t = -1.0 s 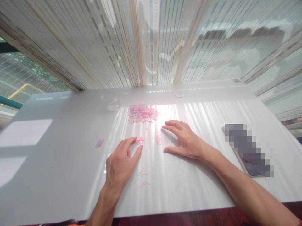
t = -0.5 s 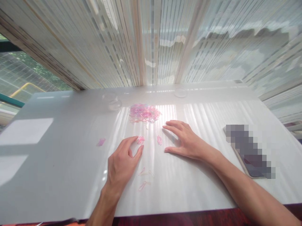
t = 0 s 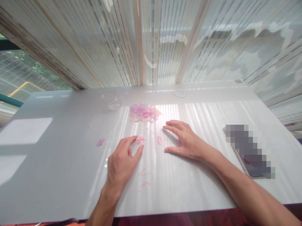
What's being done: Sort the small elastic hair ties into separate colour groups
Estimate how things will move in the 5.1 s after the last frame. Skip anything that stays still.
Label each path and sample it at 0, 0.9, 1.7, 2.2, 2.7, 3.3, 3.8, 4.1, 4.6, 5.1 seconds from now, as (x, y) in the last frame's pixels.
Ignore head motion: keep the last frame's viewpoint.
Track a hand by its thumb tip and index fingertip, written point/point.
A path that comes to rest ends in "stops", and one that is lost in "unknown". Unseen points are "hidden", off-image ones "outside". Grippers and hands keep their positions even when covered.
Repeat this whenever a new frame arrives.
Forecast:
pink elastic hair tie: (143, 186) (143, 186) (143, 186) (143, 186) (143, 184) (141, 180) (151, 174) (152, 168) (153, 165) (155, 160)
left hand: (138, 146)/(137, 139) (137, 146)/(137, 139) (132, 187)/(134, 180) (134, 186)/(137, 187) (136, 183)/(139, 189) (133, 178)/(137, 183) (146, 173)/(148, 177) (145, 169)/(150, 171) (149, 167)/(151, 168) (149, 162)/(150, 163)
right hand: (165, 151)/(162, 129) (165, 151)/(163, 129) (160, 159)/(155, 140) (163, 150)/(159, 132) (163, 149)/(159, 132) (160, 162)/(154, 153) (157, 174)/(155, 171) (158, 168)/(156, 169) (159, 166)/(157, 165) (162, 160)/(159, 161)

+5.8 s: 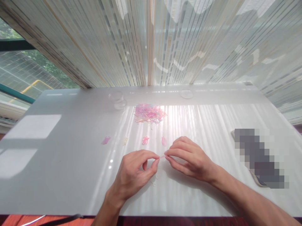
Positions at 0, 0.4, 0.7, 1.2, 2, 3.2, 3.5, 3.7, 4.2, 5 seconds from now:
pink elastic hair tie: (162, 157) (162, 158) (162, 157) (162, 157) (148, 144) (147, 142) (162, 143) (163, 142) (142, 139) (146, 141)
left hand: (156, 159)/(158, 160) (156, 159)/(158, 160) (156, 159)/(159, 160) (154, 159)/(157, 160) (141, 149)/(144, 150) (142, 147)/(145, 148) (157, 146)/(160, 148) (158, 146)/(160, 147) (136, 144)/(137, 144) (141, 144)/(143, 140)
right hand: (169, 157)/(166, 157) (168, 159)/(165, 156) (169, 158)/(166, 158) (169, 157)/(167, 159) (168, 157)/(166, 157) (173, 150)/(167, 152) (178, 137)/(174, 135) (177, 139)/(173, 138) (178, 137)/(174, 138) (178, 137)/(173, 138)

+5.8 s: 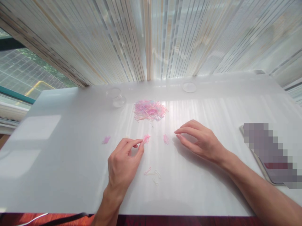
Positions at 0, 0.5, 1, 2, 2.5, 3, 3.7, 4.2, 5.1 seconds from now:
pink elastic hair tie: (148, 171) (148, 171) (148, 171) (148, 171) (148, 171) (146, 171) (149, 164) (155, 166) (154, 164)
left hand: (140, 143)/(142, 142) (143, 142)/(144, 137) (143, 141)/(145, 136) (115, 156)/(119, 152) (130, 171)/(134, 168) (138, 172)/(142, 176) (143, 166)/(146, 169) (149, 167)/(152, 166) (147, 166)/(150, 168)
right hand: (180, 135)/(176, 137) (180, 135)/(176, 136) (182, 130)/(179, 123) (184, 122)/(176, 118) (180, 124)/(176, 122) (180, 124)/(176, 125) (155, 170)/(151, 162) (160, 168)/(157, 167) (159, 166)/(158, 166)

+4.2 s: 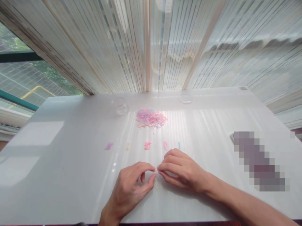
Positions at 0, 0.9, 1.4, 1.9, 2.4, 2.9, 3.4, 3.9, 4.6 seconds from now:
pink elastic hair tie: (156, 171) (155, 169) (156, 169) (161, 153) (165, 148) (164, 147) (147, 146) stops
left hand: (151, 172)/(154, 171) (149, 171)/(152, 173) (148, 170)/(151, 172) (155, 156)/(158, 158) (159, 152)/(162, 156) (159, 151)/(161, 154) (142, 150)/(144, 152) (142, 151)/(143, 149) (144, 151)/(147, 144)
right hand: (162, 172)/(158, 172) (161, 170)/(159, 171) (162, 167)/(161, 170) (177, 143)/(174, 146) (179, 136)/(177, 138) stops

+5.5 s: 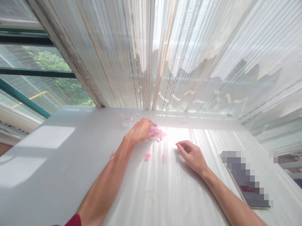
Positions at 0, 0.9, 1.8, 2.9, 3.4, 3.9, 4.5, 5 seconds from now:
pale yellow elastic hair tie: (150, 191) hidden (151, 188) (154, 183) (156, 177) (156, 181) (130, 157) (130, 157)
left hand: (151, 132)/(156, 127) (150, 187)/(153, 191) (144, 186)/(146, 190) (147, 184)/(151, 186) (151, 180)/(155, 180) (152, 179)/(153, 182) (125, 159)/(126, 161) (124, 158)/(126, 158)
right hand: (178, 145)/(176, 146) (176, 146)/(176, 148) (157, 192)/(157, 192) (159, 185)/(157, 186) (161, 180)/(157, 180) (161, 177)/(159, 180) (175, 153)/(173, 143) (177, 148)/(172, 142)

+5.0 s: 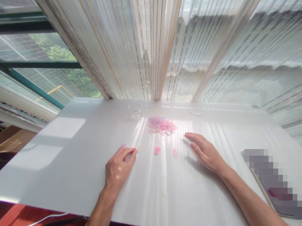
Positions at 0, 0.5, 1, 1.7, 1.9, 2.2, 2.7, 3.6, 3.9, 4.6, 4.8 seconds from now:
pale yellow elastic hair tie: (166, 191) (166, 191) (165, 190) (170, 161) (171, 159) (176, 164) (176, 163) (175, 163) (175, 165) (138, 151) (139, 149)
left hand: (133, 150)/(135, 151) (133, 153)/(135, 151) (157, 192)/(161, 194) (165, 162)/(167, 164) (166, 159)/(169, 161) (172, 163)/(175, 166) (169, 165)/(173, 166) (169, 165)/(173, 166) (170, 166)/(174, 169) (133, 151)/(135, 152) (134, 150)/(136, 151)
right hand: (190, 144)/(184, 136) (190, 143)/(184, 137) (190, 143)/(183, 138) (183, 159)/(178, 150) (181, 165)/(177, 156) (180, 165)/(178, 159) (181, 163)/(178, 163) (181, 163)/(178, 165) (181, 165)/(178, 166) (189, 148)/(185, 146) (188, 148)/(184, 146)

